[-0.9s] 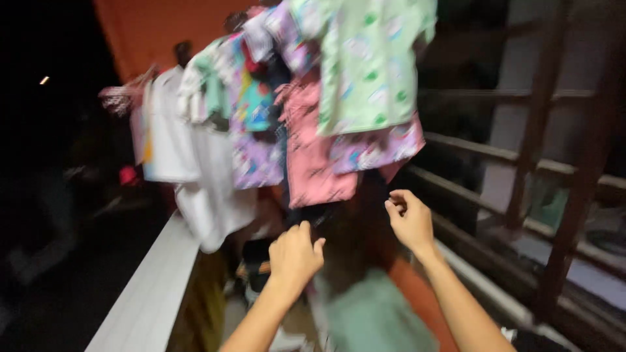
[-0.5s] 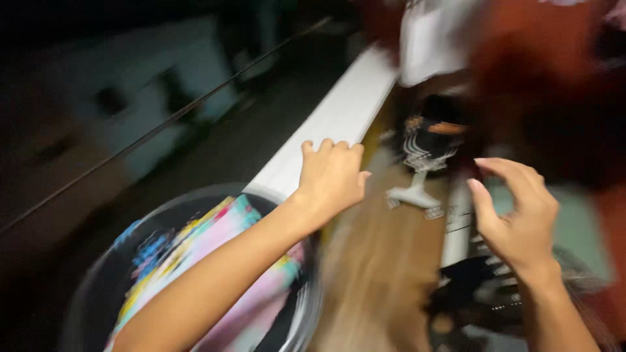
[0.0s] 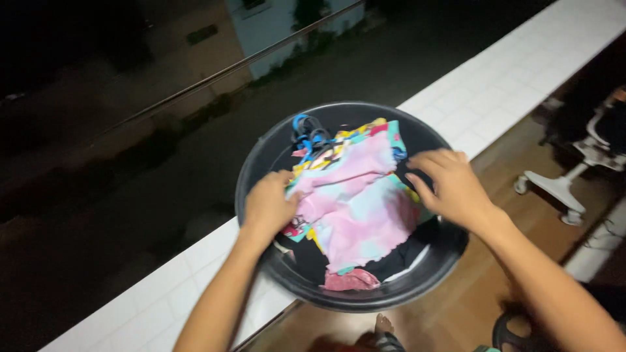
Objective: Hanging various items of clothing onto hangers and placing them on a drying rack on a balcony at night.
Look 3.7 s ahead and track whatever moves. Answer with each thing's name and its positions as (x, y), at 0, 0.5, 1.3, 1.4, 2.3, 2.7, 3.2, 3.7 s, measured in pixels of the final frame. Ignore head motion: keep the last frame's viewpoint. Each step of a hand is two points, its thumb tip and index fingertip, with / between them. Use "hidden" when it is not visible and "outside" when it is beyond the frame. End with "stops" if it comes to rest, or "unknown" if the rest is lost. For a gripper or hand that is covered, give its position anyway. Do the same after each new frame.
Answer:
pink tie-dye shirt on a black hanger: (357, 210) (355, 214) (353, 212) (357, 207) outside outside outside outside
left hand: (301, 193)/(293, 178) (307, 210)/(292, 193) (309, 191)/(308, 182) (312, 184)/(312, 176) outside outside outside outside
right hand: (413, 178)/(414, 165) (357, 173)/(353, 158) (393, 162)/(388, 151) (416, 165)/(413, 150) outside outside outside outside

